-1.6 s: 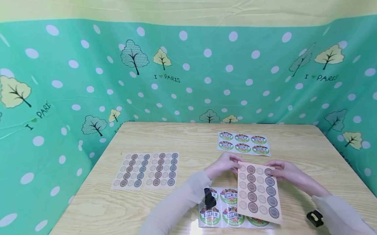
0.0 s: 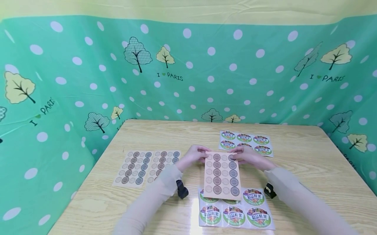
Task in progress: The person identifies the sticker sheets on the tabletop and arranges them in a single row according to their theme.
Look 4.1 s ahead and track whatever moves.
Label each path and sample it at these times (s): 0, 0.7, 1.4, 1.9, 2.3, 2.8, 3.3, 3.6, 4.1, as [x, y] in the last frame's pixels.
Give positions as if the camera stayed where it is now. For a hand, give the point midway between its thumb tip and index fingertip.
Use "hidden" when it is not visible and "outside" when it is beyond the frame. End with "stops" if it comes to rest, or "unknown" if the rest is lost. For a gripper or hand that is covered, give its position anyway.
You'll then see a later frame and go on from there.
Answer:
tan sheet of round stickers: [222, 175] [209, 167] [202, 164] [198, 165] [197, 167] [195, 168] stops
left hand: [208, 155] [197, 149] [189, 146] [187, 147] [186, 149] [184, 151] stops
right hand: [228, 156] [216, 149] [208, 147] [205, 149] [203, 152] stops

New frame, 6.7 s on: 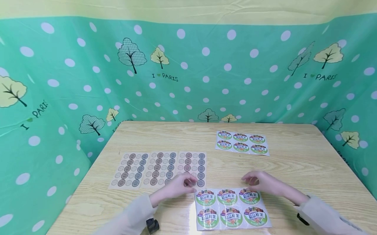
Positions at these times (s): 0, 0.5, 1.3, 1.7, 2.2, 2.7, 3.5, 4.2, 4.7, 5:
white sheet of fruit stickers: [230, 208] [230, 208] [230, 208] [230, 208] [230, 208] [230, 209] [232, 209] [235, 208] [236, 204] [237, 200]
left hand: [195, 189] [196, 193] [196, 198] [197, 200] [196, 201] [197, 204] [197, 202] [202, 201] [204, 193] [205, 187]
right hand: [243, 187] [247, 192] [251, 196] [251, 198] [252, 199] [253, 200] [251, 199] [254, 193] [257, 188] [258, 183]

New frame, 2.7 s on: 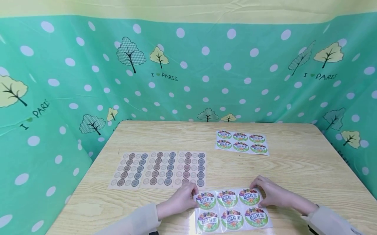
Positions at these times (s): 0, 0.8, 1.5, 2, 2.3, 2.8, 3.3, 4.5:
white sheet of fruit stickers: [230, 209] [231, 209] [235, 208] [236, 203] [237, 200] [240, 192] [240, 185] [238, 176]
left hand: [196, 204] [197, 202] [201, 201] [203, 193] [204, 187] [207, 180] [209, 172] [209, 164]
right hand: [252, 200] [251, 199] [254, 192] [257, 188] [258, 183] [260, 177] [262, 171] [259, 164]

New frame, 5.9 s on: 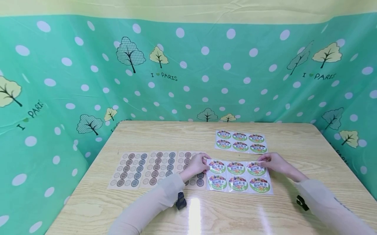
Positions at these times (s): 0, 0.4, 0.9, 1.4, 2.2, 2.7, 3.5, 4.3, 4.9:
left hand: [208, 165] [208, 165] [207, 165] [206, 161] [213, 150] [214, 145] stops
right hand: [257, 164] [256, 164] [256, 165] [259, 163] [262, 148] [264, 141] [263, 138] [261, 138] [260, 139]

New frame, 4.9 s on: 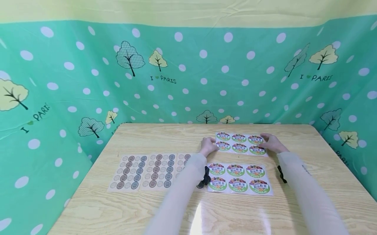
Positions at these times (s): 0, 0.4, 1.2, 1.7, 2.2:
right hand: [259, 140] [259, 140] [259, 141] [261, 141] [270, 139]

